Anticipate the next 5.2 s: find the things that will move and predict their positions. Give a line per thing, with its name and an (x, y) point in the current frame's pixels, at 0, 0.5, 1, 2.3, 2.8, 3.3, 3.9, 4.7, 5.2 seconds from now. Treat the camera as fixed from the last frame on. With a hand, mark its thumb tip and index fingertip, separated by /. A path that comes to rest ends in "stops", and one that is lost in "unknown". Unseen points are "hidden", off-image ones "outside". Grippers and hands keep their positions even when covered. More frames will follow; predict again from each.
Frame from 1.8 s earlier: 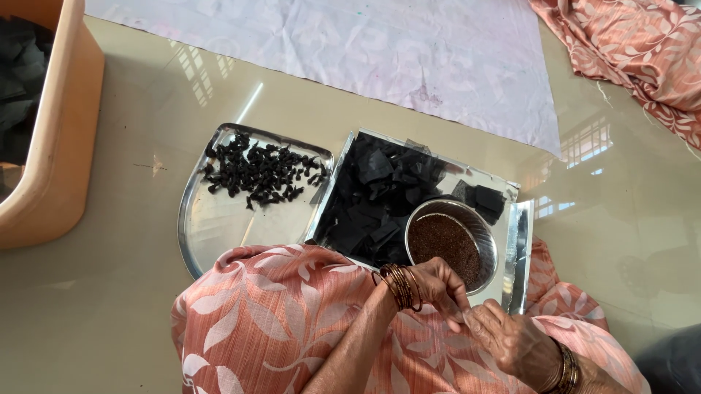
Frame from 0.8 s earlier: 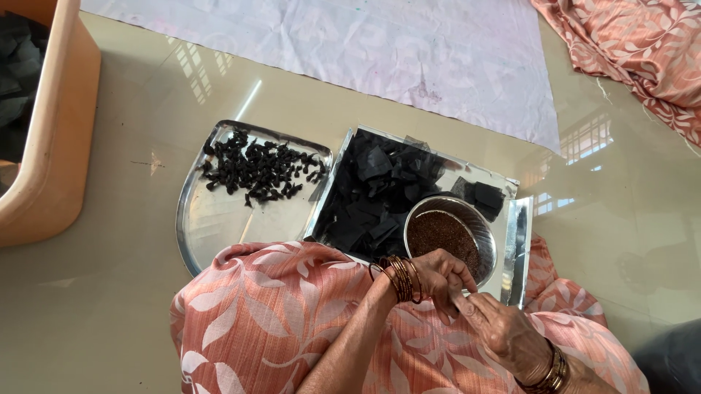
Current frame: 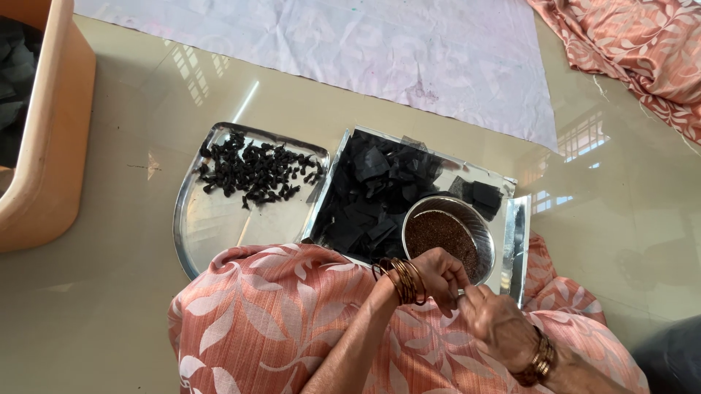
small black cloth bundle: (458, 298) (465, 294) (466, 293) (463, 310) (465, 310) (462, 298) (455, 301) (462, 313) (446, 272)
left hand: (455, 307)/(467, 295) (460, 293)/(459, 289) (461, 295)/(475, 284) (462, 322)/(460, 315) (454, 310)/(459, 304) (461, 315)/(467, 305) (452, 304)/(452, 291) (462, 324)/(464, 319) (436, 263)/(440, 267)
right hand: (469, 306)/(471, 308) (477, 300)/(479, 293) (475, 298)/(471, 306) (477, 319)/(478, 316) (484, 320)/(477, 307) (463, 305)/(461, 299) (461, 293)/(454, 303) (481, 314)/(473, 308) (455, 267)/(458, 284)

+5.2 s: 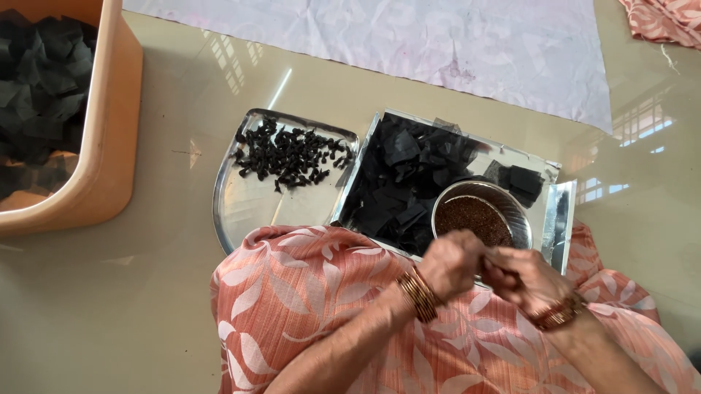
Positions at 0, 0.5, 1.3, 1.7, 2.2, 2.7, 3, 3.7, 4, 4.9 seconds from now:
black cloth square: hidden hidden (463, 220) (492, 231) (489, 232) (486, 241) (491, 247) (482, 238) stops
left hand: (471, 251)/(477, 255) (284, 145)/(285, 149) (437, 221)/(443, 206) (476, 226)/(472, 229) (474, 229)/(463, 231) (475, 241)/(475, 230) (485, 231)/(483, 236) (472, 229)/(482, 226) (471, 228)/(478, 221) (475, 245)/(483, 231)
right hand: (492, 255)/(495, 273) (418, 208)/(427, 202) (475, 208)/(477, 205) (526, 223)/(523, 224) (519, 225)/(503, 227) (503, 240)/(498, 226) (501, 238)/(502, 230) (477, 260)/(473, 246) (481, 256)/(476, 249) (501, 241)/(497, 236)

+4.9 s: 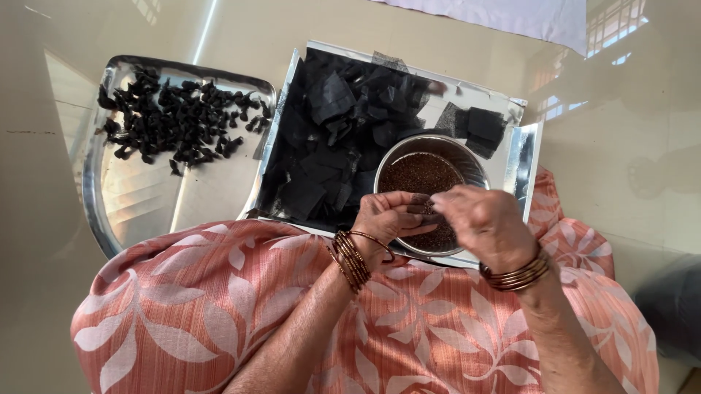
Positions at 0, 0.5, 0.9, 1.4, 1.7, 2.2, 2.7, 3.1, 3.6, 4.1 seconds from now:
black cloth square: (423, 210) (433, 215) (435, 219) (435, 224) (438, 223) (432, 223) (431, 220) (430, 221) (427, 217) (433, 218)
left hand: (418, 217)/(427, 199) (424, 222)/(434, 211) (420, 220)/(432, 213) (419, 219)/(426, 216) (417, 222)/(422, 215) (415, 213)/(418, 215) (412, 210)/(419, 206) stops
right hand: (447, 211)/(442, 205) (446, 204)/(441, 200) (444, 208)/(447, 210) (438, 212)/(440, 212) (447, 209)/(447, 213) (441, 214)/(441, 212) (452, 213)/(445, 206) (456, 215)/(445, 208) (437, 227)/(432, 212) (449, 230)/(441, 210)

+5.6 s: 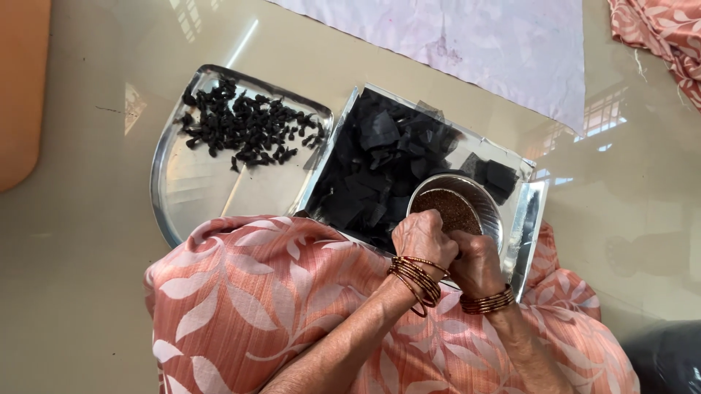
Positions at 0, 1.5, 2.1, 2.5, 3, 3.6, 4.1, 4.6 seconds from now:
black cloth square: hidden (483, 252) (484, 269) (474, 282) (470, 292) (465, 305) (469, 289) (471, 304)
left hand: (442, 237)/(434, 236) (474, 251)/(476, 255) (471, 264)/(467, 263) (470, 280)/(467, 278) (484, 306)/(488, 298) (464, 298)/(466, 298) (473, 289)/(462, 290) (461, 292)/(468, 290)
right hand: (441, 252)/(443, 248) (491, 248)/(488, 248) (480, 282)/(481, 248) (493, 300)/(481, 273) (506, 286)/(491, 294) (482, 317)/(473, 296) (484, 296)/(479, 292) (485, 322)/(483, 295)

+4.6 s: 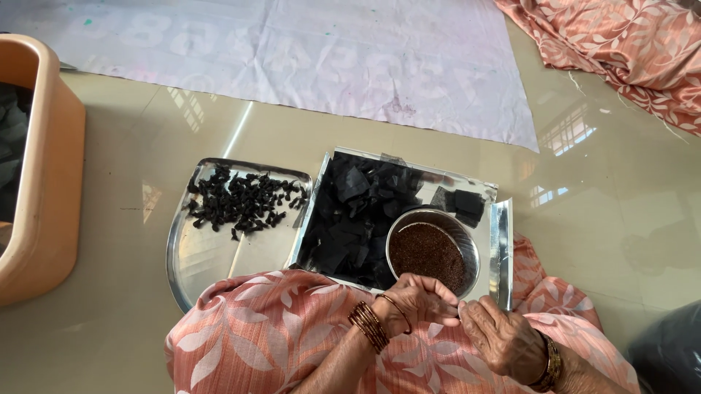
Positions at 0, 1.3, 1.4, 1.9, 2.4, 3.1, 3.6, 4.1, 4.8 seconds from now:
left hand: (444, 304)/(450, 301) (454, 323)/(459, 318) (455, 307)/(471, 302) (443, 309)/(446, 310) (454, 325)/(467, 307) (457, 323)/(455, 316) (408, 231)/(399, 220) (262, 200)/(255, 197) (410, 231)/(413, 237)
right hand: (475, 330)/(465, 303) (464, 323)/(466, 329) (463, 302)/(460, 311) (466, 325)/(467, 320) (478, 301)/(471, 306) (469, 304)/(463, 307) (410, 209)/(416, 221) (355, 222)/(356, 222) (446, 238)/(446, 228)

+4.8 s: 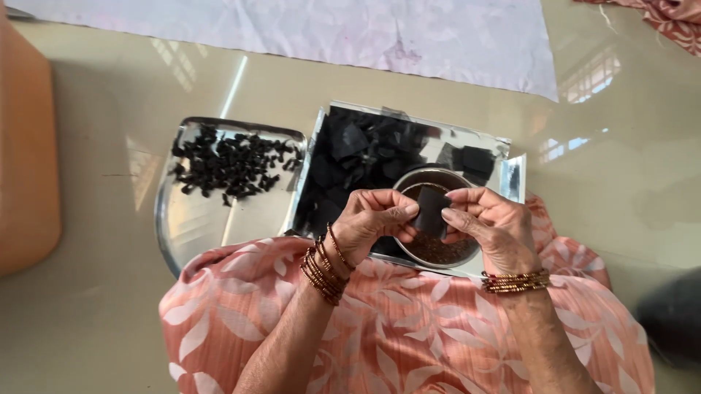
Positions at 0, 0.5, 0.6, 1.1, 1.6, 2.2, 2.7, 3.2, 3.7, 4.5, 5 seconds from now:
black cloth square: (430, 211) (444, 212) (445, 212) (443, 213) (442, 217) (449, 222) (449, 222) (452, 226) (450, 209) (449, 203) (443, 205)
left hand: (409, 205)/(413, 211) (421, 206)/(420, 211) (420, 204)/(421, 210) (431, 212)/(428, 216) (435, 230)/(429, 208) (427, 208)/(426, 213) (431, 209)/(429, 214) (436, 221)/(428, 212) (438, 214)/(442, 217) (429, 208)/(436, 215) (431, 211)/(432, 220)
right hand: (448, 212)/(450, 201) (463, 215)/(459, 212) (469, 214)/(467, 213) (459, 217)/(461, 217) (469, 214)/(465, 202) (485, 218)/(480, 222) (484, 223)/(473, 223) (477, 227)/(475, 230) (465, 215)/(466, 212) (451, 227)/(456, 213) (444, 230)/(452, 218)

